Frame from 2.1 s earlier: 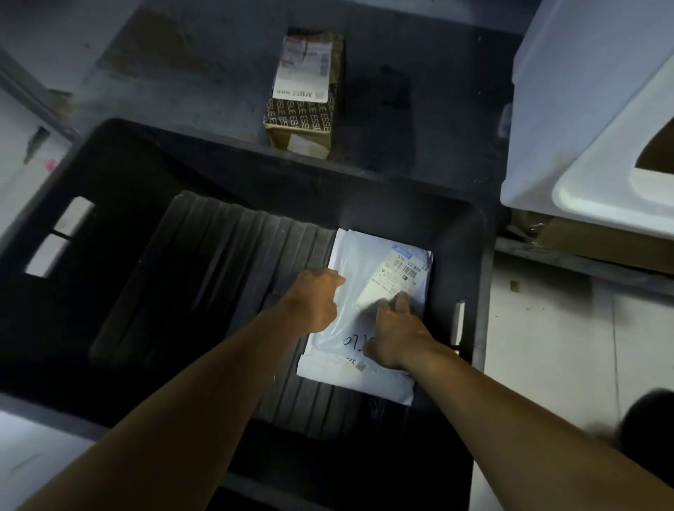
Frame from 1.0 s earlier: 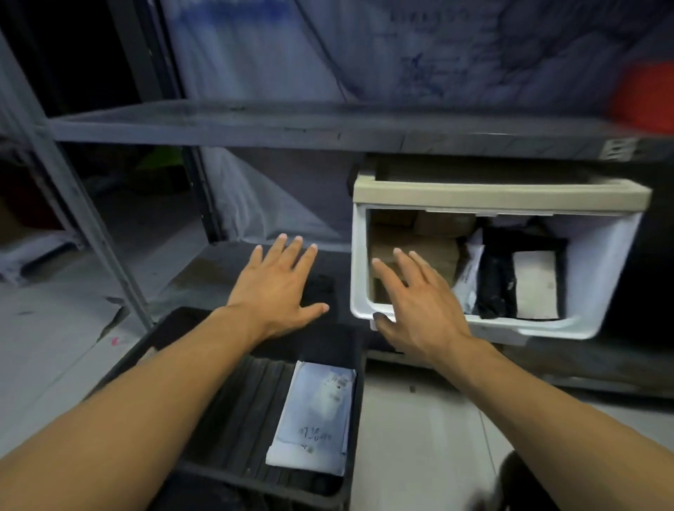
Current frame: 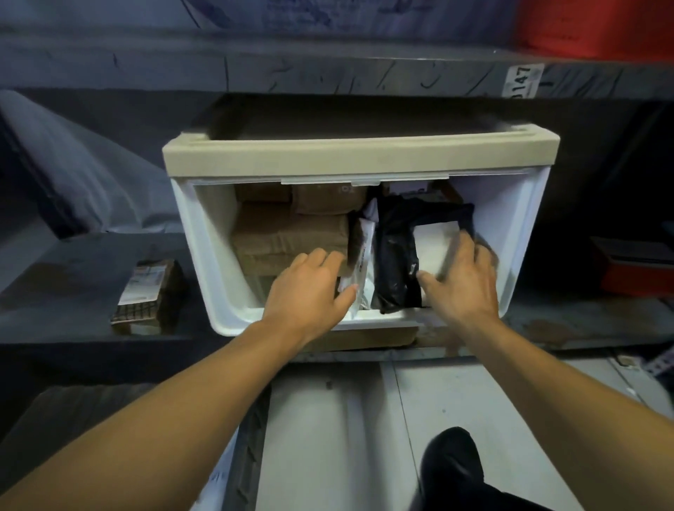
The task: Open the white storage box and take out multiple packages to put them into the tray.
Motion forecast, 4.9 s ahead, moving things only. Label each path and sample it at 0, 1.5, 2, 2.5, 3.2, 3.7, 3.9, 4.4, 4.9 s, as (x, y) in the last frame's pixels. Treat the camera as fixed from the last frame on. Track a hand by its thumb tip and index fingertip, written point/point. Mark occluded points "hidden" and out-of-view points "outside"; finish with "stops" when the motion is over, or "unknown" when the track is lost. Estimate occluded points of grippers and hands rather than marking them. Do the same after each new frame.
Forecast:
black plastic package with white label: (421, 253) (369, 271) (201, 255) (206, 262) (141, 256) (171, 263) (173, 266) (206, 243) (136, 257)
left hand: (356, 282)/(341, 256) (353, 260)/(350, 265) (146, 250)/(166, 246) (152, 255)/(138, 253) (137, 246)/(152, 255) (86, 247)/(150, 245) (93, 250)/(148, 246) (119, 244)/(98, 236) (115, 259)/(118, 256)
right hand: (421, 273)/(462, 232) (364, 261)/(416, 232) (169, 262)/(249, 212) (183, 273)/(206, 247) (115, 331)/(92, 239) (146, 248)/(227, 209) (143, 267)/(199, 243) (170, 251)/(198, 219) (72, 375)/(49, 293)

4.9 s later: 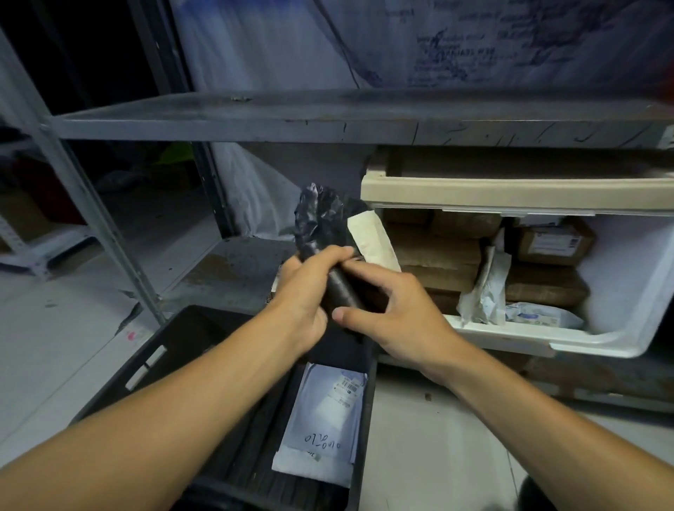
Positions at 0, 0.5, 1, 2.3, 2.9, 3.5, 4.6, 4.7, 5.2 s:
black plastic package with white label: (342, 253) (336, 291) (318, 298) (327, 385) (328, 394) stops
small silvery packet with red logo: hidden hidden hidden hidden hidden hidden (475, 257) (464, 253) (428, 258)
left hand: (357, 250)/(338, 250) (310, 286)/(329, 287) (304, 307)/(300, 292) (314, 377)/(312, 378) (315, 349)/(311, 311) (437, 320)/(439, 276) (463, 255)/(466, 256) (452, 254)/(455, 253) (428, 267)/(420, 259)
right hand: (335, 315)/(329, 265) (366, 292)/(366, 273) (334, 300)/(346, 277) (336, 412)/(353, 365) (335, 376)/(338, 332) (479, 335)/(481, 294) (492, 286)/(505, 260) (487, 278)/(494, 258) (438, 269)/(439, 279)

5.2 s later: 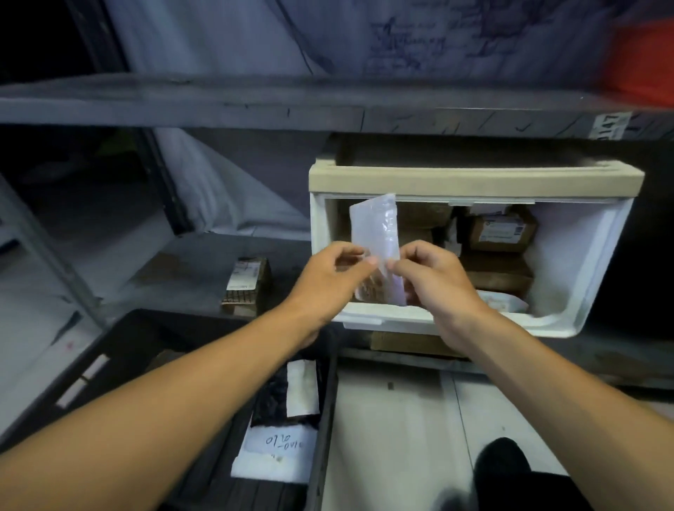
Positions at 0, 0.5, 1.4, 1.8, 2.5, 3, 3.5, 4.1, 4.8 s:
small silvery packet with red logo: (377, 250) (354, 262) (324, 276) (325, 273) (324, 269) (297, 297) (264, 358) (294, 374) (292, 374)
left hand: (376, 259)/(369, 251) (337, 251)/(352, 249) (337, 261)/(342, 270) (309, 264)/(322, 259) (307, 264)/(320, 257) (268, 287)/(269, 273) (239, 364)/(249, 345) (268, 382)/(279, 363) (279, 373)/(283, 361)
right hand: (387, 262)/(389, 271) (379, 265)/(387, 250) (332, 271)/(330, 275) (356, 275)/(360, 263) (347, 278)/(342, 267) (330, 299)/(329, 297) (289, 364)/(285, 359) (292, 389)/(304, 379) (290, 370)/(303, 352)

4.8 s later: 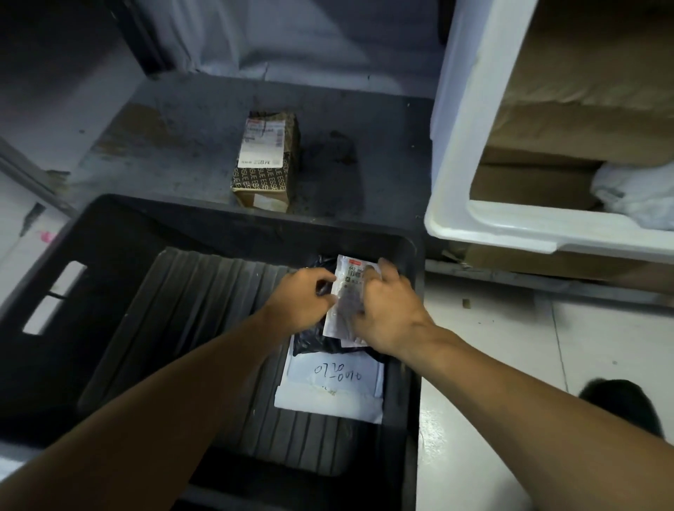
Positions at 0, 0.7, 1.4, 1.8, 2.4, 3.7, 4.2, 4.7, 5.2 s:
small silvery packet with red logo: (353, 298) (373, 316) stops
crumpled white plastic package: (637, 193) (637, 193) (637, 193) (669, 127) outside outside (629, 120) outside (639, 90)
left hand: (333, 296)/(336, 277) (436, 208)/(412, 134) outside (616, 199)/(665, 119) outside outside outside outside/(614, 34) outside/(625, 26)
right hand: (354, 299)/(369, 268) (554, 318)/(528, 254) outside (672, 156)/outside outside outside outside outside outside

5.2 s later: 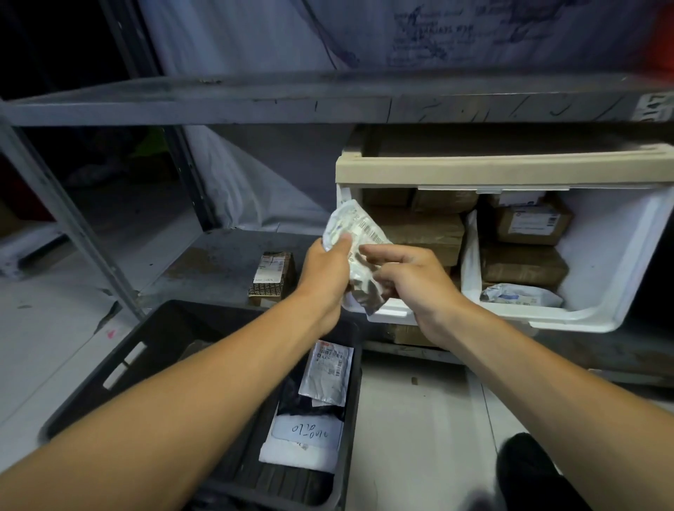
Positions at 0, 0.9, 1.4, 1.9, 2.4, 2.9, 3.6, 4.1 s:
crumpled white plastic package: (357, 254) (367, 260) (314, 318) (305, 359) (316, 366) (324, 368) (321, 375) (321, 375)
left hand: (347, 237)/(354, 239) (331, 258)/(340, 263) (275, 312)/(291, 300) (272, 365)/(283, 341) (289, 364)/(304, 351) (303, 366)/(313, 350) (288, 354)/(293, 313) (321, 331)/(317, 258)
right hand: (376, 277)/(356, 251) (397, 252)/(412, 233) (345, 319)/(339, 307) (332, 364)/(323, 346) (337, 373)/(333, 359) (321, 386)/(327, 366) (322, 365)/(318, 323) (372, 335)/(375, 282)

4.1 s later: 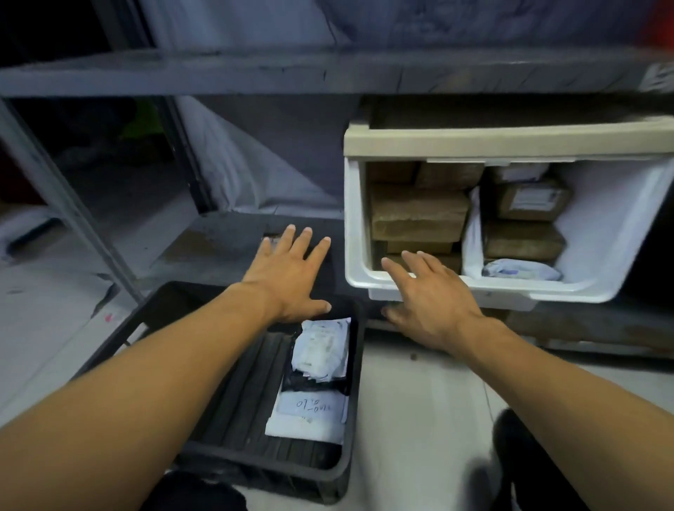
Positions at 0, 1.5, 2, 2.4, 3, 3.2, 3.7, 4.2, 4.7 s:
flat white mailer marked 0473: (473, 234) (498, 215) (484, 226) (413, 240) (406, 220) (391, 224) (398, 231) (395, 234) (391, 247)
left hand: (331, 303)/(325, 231) (438, 250)/(458, 199) (447, 216)/(453, 232) (375, 233)/(381, 241) (421, 215)/(405, 203) (375, 218)/(387, 216) (367, 221)/(377, 217) (389, 217)/(402, 221) (359, 227)/(374, 240)
right hand: (382, 306)/(384, 254) (502, 214)/(505, 221) (496, 222)/(483, 214) (434, 236)/(426, 238) (408, 225)/(394, 220) (395, 246)/(386, 221) (426, 226)/(418, 230) (396, 242)/(391, 232) (418, 241)/(427, 238)

